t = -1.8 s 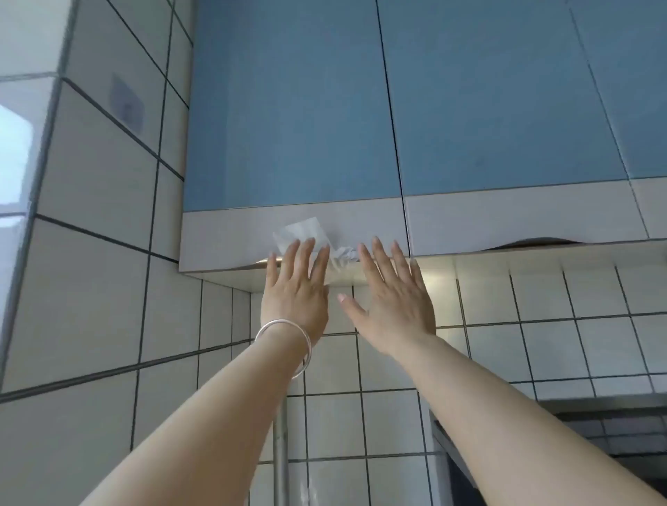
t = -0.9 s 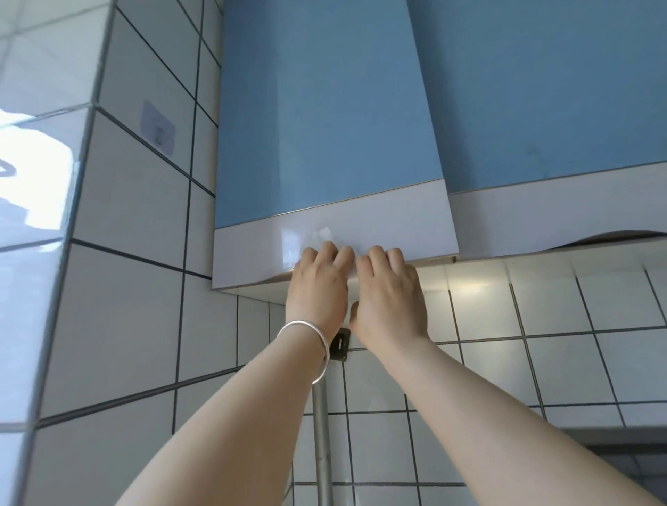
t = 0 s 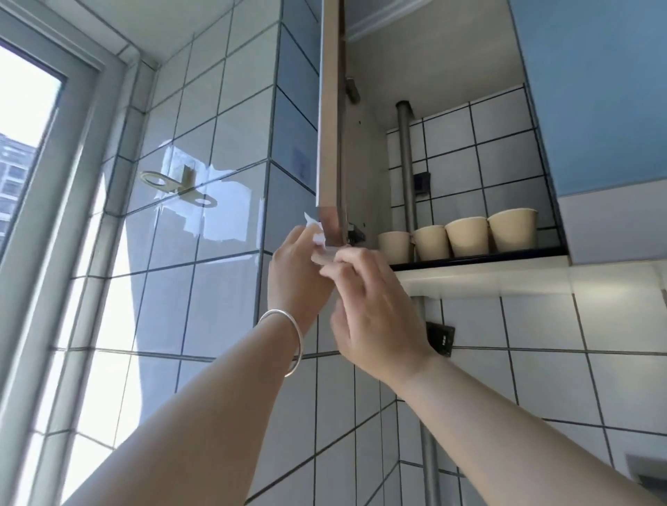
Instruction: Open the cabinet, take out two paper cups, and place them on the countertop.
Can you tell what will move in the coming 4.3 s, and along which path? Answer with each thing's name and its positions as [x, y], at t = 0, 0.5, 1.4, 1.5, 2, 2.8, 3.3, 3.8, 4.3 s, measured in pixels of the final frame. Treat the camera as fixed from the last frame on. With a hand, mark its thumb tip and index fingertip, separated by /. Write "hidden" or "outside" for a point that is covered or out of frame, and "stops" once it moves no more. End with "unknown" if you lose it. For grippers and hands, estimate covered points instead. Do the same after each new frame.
blue cabinet door: [330, 110] [281, 130] [263, 143] [262, 144] [320, 208] stops
brown paper cup: [468, 237] [468, 237] [468, 237] [468, 237] [468, 237] [468, 237] [464, 225] [459, 216] [418, 400]
brown paper cup: [514, 230] [514, 230] [514, 230] [514, 230] [514, 230] [514, 230] [508, 226] [514, 211] [490, 390]
left hand: [328, 253]/[323, 258] [285, 247]/[272, 259] [270, 265]/[243, 258] [283, 280]/[249, 284] [449, 254]/[435, 243] [473, 244]/[450, 247] [480, 220]/[450, 232] [479, 184]/[441, 209] [439, 368]/[403, 361]
right hand: [345, 295]/[326, 260] [279, 308]/[287, 245] [286, 315]/[284, 261] [308, 309]/[313, 263] [485, 269]/[495, 240] [508, 224]/[527, 211] [485, 225]/[500, 222] [476, 199]/[488, 199] [458, 371]/[450, 351]

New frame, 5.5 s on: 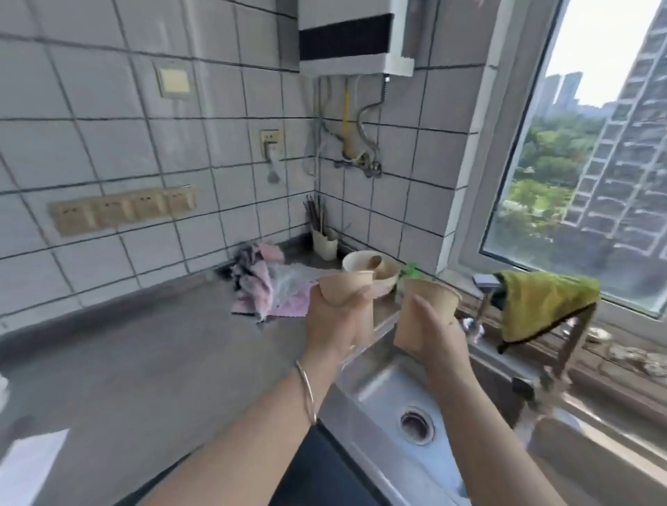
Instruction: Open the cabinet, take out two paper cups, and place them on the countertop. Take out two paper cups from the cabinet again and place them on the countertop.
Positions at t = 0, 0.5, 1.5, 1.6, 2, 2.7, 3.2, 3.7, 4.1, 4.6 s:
brown paper cup: [347, 305] [111, 308] [25, 334] [24, 336] [28, 340] [24, 341] [24, 341] [24, 341] hidden hidden
brown paper cup: [425, 316] [184, 291] [72, 316] [72, 315] [68, 319] [65, 324] [65, 324] [65, 324] hidden hidden
left hand: [378, 290]/[355, 281] [123, 279]/[109, 291] [50, 320]/[25, 327] [49, 328]/[19, 334] [52, 335]/[19, 338] [52, 358]/[2, 371] [68, 339]/[52, 335] [198, 326]/[197, 317] [362, 392]/[366, 380] outside
right hand: [410, 295]/[405, 304] [159, 283]/[168, 283] [51, 322]/[64, 313] [51, 327]/[62, 315] [50, 333]/[65, 316] [81, 345]/[99, 326] [99, 337]/[110, 332] [220, 329]/[228, 324] [385, 421]/[390, 415] unknown

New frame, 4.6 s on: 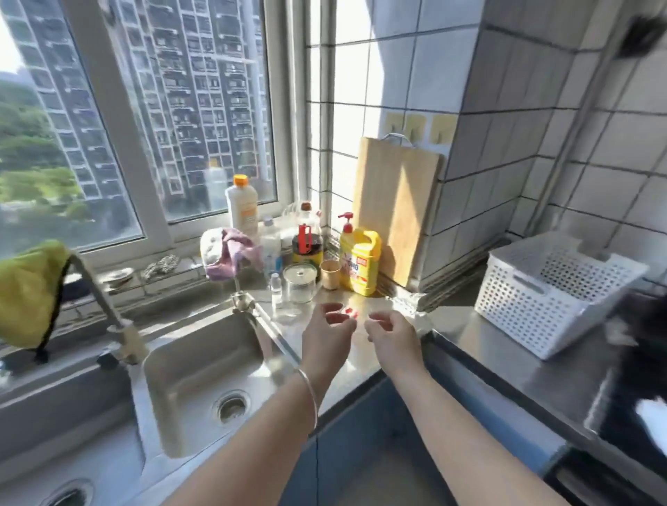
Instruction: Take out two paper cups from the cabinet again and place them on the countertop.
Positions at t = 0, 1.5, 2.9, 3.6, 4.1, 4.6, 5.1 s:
brown paper cup: hidden outside outside [447, 93] [62, 260] hidden hidden
brown paper cup: hidden outside outside [482, 102] [156, 243] outside hidden
left hand: [352, 317]/[343, 303] outside outside [471, 66]/[454, 71] [73, 224]/[59, 235] unknown
right hand: [367, 316]/[367, 310] outside outside [488, 79]/[467, 84] [120, 219]/[128, 240] outside unknown

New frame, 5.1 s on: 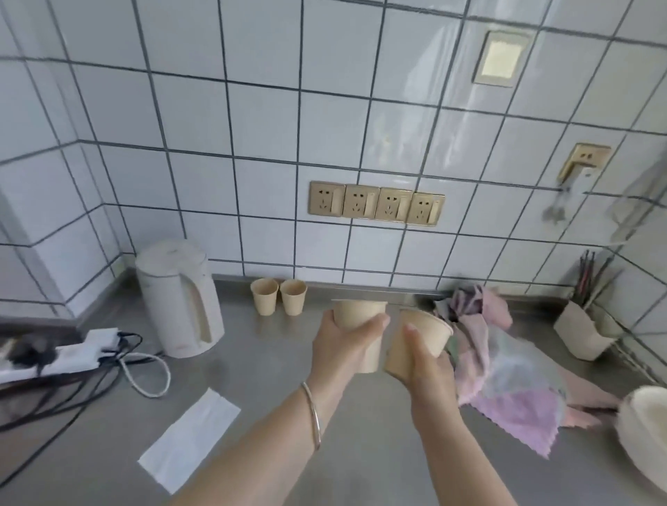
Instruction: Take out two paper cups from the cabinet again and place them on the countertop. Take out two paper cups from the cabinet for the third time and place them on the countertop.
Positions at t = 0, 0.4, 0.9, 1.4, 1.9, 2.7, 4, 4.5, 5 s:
brown paper cup: [359, 334] [321, 303] [332, 292] [327, 295] stops
brown paper cup: [417, 345] [371, 309] [364, 294] [356, 295] stops
left hand: [388, 318]/[364, 311] [340, 291]/[331, 295] [349, 297]/[330, 289] [340, 304]/[323, 289] [331, 318]/[314, 304] [452, 353]/[449, 334] unknown
right hand: [407, 327]/[408, 332] [361, 294]/[363, 299] [349, 302]/[363, 290] [344, 301]/[359, 290] [352, 315]/[368, 304] [480, 381]/[497, 378] unknown

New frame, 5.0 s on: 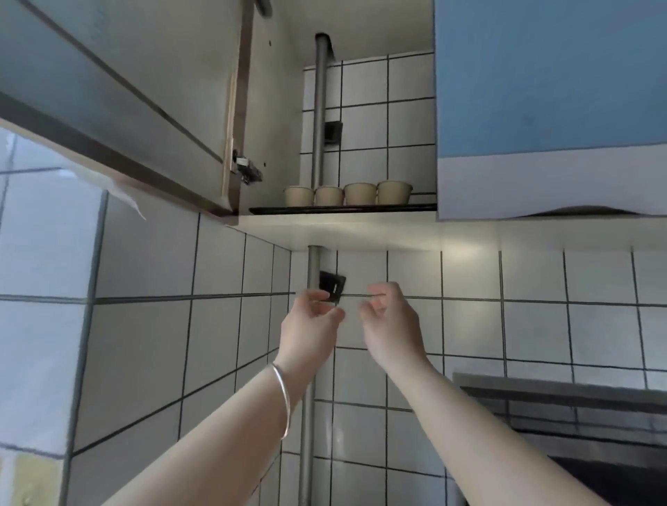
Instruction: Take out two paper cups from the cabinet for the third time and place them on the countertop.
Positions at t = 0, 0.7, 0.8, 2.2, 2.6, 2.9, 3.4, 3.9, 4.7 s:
brown paper cup: [361, 194] [361, 194] [361, 194] [303, 212] outside hidden hidden hidden hidden
brown paper cup: [394, 193] [394, 193] [394, 193] [354, 216] [147, 391] hidden hidden hidden hidden
left hand: [339, 306]/[329, 290] [350, 172]/[343, 160] [354, 177]/[346, 164] [334, 182]/[310, 197] [67, 328]/[66, 345] unknown
right hand: [362, 298]/[365, 286] [390, 169]/[398, 152] [392, 174]/[410, 155] [335, 182]/[345, 199] [110, 351]/[134, 354] unknown

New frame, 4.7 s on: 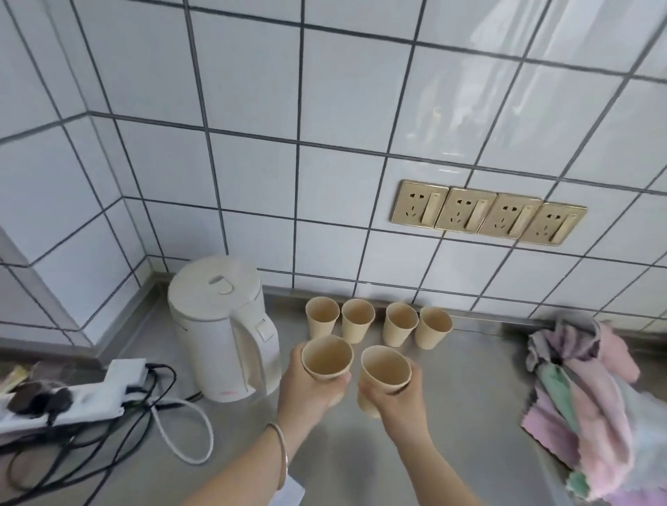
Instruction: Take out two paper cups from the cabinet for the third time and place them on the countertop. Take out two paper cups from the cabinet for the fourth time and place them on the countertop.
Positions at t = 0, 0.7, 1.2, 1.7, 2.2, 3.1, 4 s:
brown paper cup: [327, 364] [317, 350] [314, 352] [314, 352] hidden hidden hidden
brown paper cup: [384, 378] [359, 349] [355, 352] [355, 352] hidden hidden hidden
left hand: [350, 376]/[325, 349] [335, 362]/[314, 338] [327, 392]/[288, 366] [414, 423]/[401, 392] unknown
right hand: [359, 387]/[388, 361] [342, 359]/[366, 337] [355, 380]/[379, 361] [463, 457]/[491, 448] unknown

